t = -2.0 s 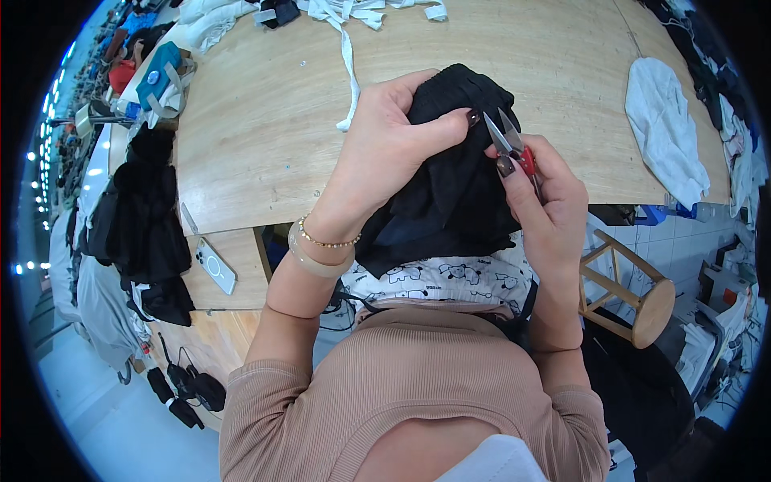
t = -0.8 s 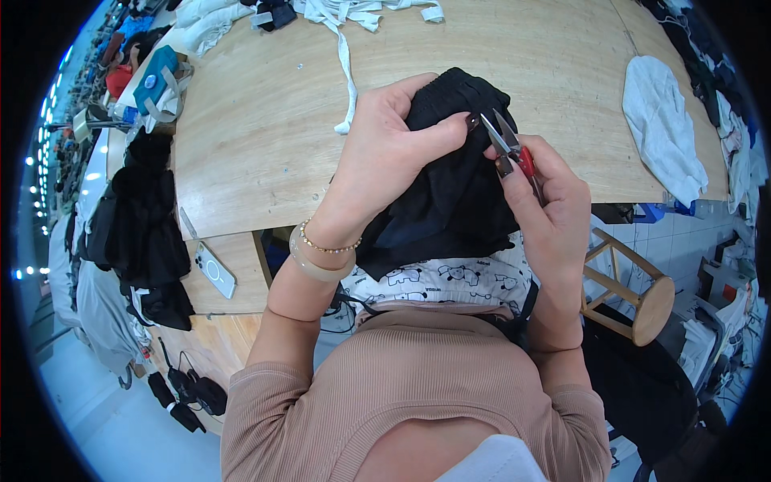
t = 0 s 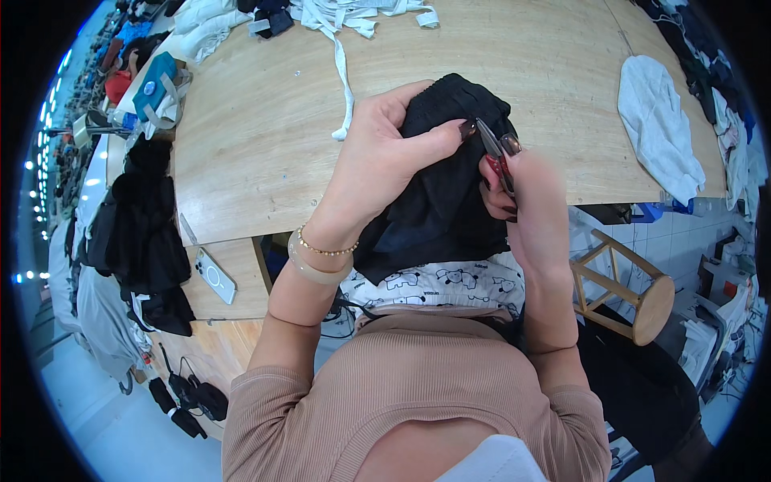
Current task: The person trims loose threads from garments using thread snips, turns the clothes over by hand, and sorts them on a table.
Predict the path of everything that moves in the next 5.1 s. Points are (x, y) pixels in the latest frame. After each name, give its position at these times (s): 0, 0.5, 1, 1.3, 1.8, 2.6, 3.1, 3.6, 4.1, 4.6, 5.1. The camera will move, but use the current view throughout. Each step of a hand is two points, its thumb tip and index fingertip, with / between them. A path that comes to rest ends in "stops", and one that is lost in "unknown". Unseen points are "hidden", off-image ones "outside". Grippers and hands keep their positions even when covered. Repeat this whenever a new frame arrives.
black shorts: (441, 188) (437, 185) (435, 186) (447, 190) (450, 199) (448, 190) (461, 202) (463, 203) (466, 198) stops
red-handled thread snips: (498, 160) (490, 152) (487, 150) (550, 139) (517, 95) (512, 250) (573, 141) (513, 152) (513, 143) (508, 154) (496, 159)
left hand: (461, 129)/(469, 112) (454, 120)/(462, 105) (452, 123)/(461, 106) (461, 132)/(470, 113) (458, 163)/(471, 140) (425, 186)/(422, 148) (429, 186)/(437, 171) (435, 191)/(429, 212) (442, 196)/(420, 221) (448, 199)/(425, 225) (439, 210)/(428, 231)
right hand: (513, 142)/(488, 184) (501, 135)/(486, 179) (499, 131)/(485, 172) (570, 123)/(522, 157) (491, 104)/(468, 106) (449, 278)/(471, 250) (572, 145)/(552, 139) (503, 122)/(532, 136) (499, 115)/(535, 124) (492, 123)/(527, 127) (481, 134)/(512, 137)

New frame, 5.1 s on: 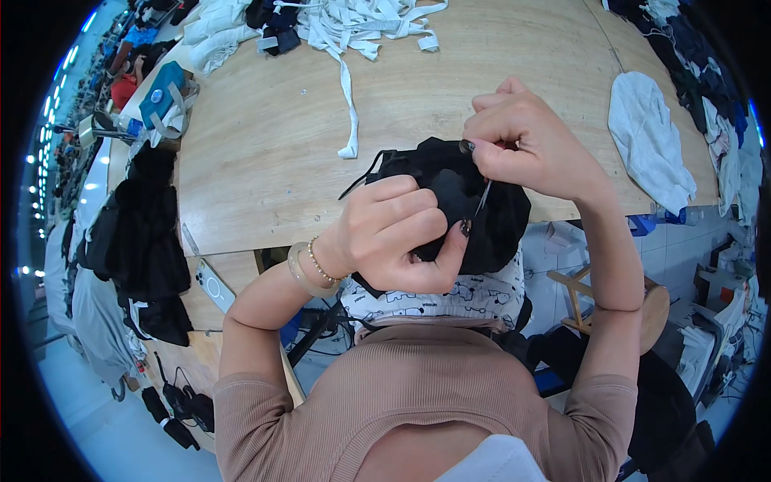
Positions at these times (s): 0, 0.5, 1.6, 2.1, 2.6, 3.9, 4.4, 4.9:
black shorts: (467, 210) (466, 208) (445, 219) (444, 228) (458, 224) (454, 208) (454, 205) (442, 204)
red-handled thread snips: (492, 176) (491, 174) (575, 153) (524, 163) (524, 148) (563, 129) (553, 128) (561, 171)
left hand: (440, 223)/(430, 241) (442, 220)/(431, 239) (442, 184)/(439, 176) (479, 195)/(484, 185) (463, 166)/(469, 160) (437, 167)/(442, 158) (436, 161)/(441, 157) (441, 158)/(446, 155)
right hand: (478, 154)/(506, 156) (469, 171)/(511, 165) (548, 153)/(534, 158) (490, 169)/(482, 160) (487, 158)/(475, 149) (525, 130)/(522, 131) (517, 125)/(521, 137) (573, 156)/(541, 163)

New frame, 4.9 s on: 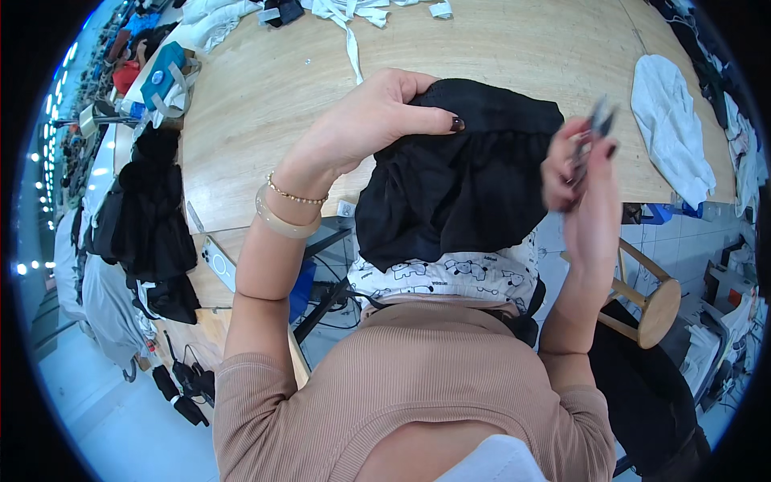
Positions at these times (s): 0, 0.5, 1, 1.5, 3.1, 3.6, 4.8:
black shorts: (455, 176) (447, 179) (447, 183) (446, 180) (448, 181) (448, 182) (422, 128)
red-handled thread snips: (587, 147) (506, 187) (501, 187) (499, 181) (507, 179) (506, 174) (658, 402)
left hand: (455, 126)/(460, 123) (465, 133)/(467, 124) (464, 136)/(462, 133) (469, 133)/(474, 122) (470, 127)/(483, 126) (475, 132)/(484, 129) (394, 60)/(387, 55)
right hand: (600, 132)/(565, 137) (525, 166)/(491, 216) (516, 168)/(492, 217) (513, 162)/(489, 211) (513, 168)/(495, 205) (510, 163)/(496, 200) (657, 403)/(660, 404)

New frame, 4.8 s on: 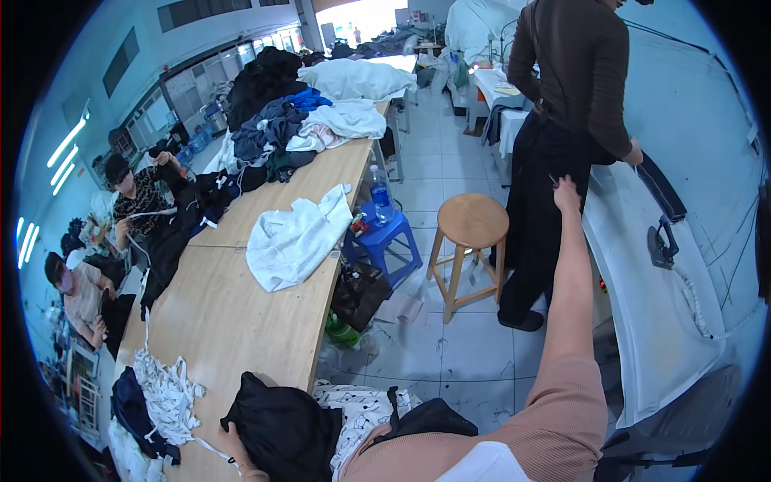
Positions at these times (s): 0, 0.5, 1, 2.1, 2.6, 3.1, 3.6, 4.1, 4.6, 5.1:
black shorts: (284, 429) (275, 434) (288, 423) (294, 422) (296, 428) (295, 422) (296, 420) (297, 423) (244, 428) (246, 434)
red-handled thread snips: (558, 183) (536, 188) (467, 365) (416, 248) (237, 289) (290, 356) (224, 353) (217, 396) (221, 363) (221, 367)
left hand: (230, 423)/(227, 424) (226, 419)/(221, 423) (237, 406)/(231, 404) (239, 417)/(235, 416) (239, 419)/(240, 421) (244, 420)/(242, 418) (241, 419)/(242, 420) (238, 417)/(240, 420) (206, 399)/(213, 390) (223, 427)/(229, 422)
right hand: (557, 185)/(560, 179) (541, 177)/(536, 172) (461, 365)/(460, 367) (396, 214)/(441, 160) (241, 294)/(214, 276) (288, 355)/(283, 350) (215, 356)/(216, 367) (213, 451)/(225, 442) (218, 379)/(210, 378) (229, 397)/(224, 388)

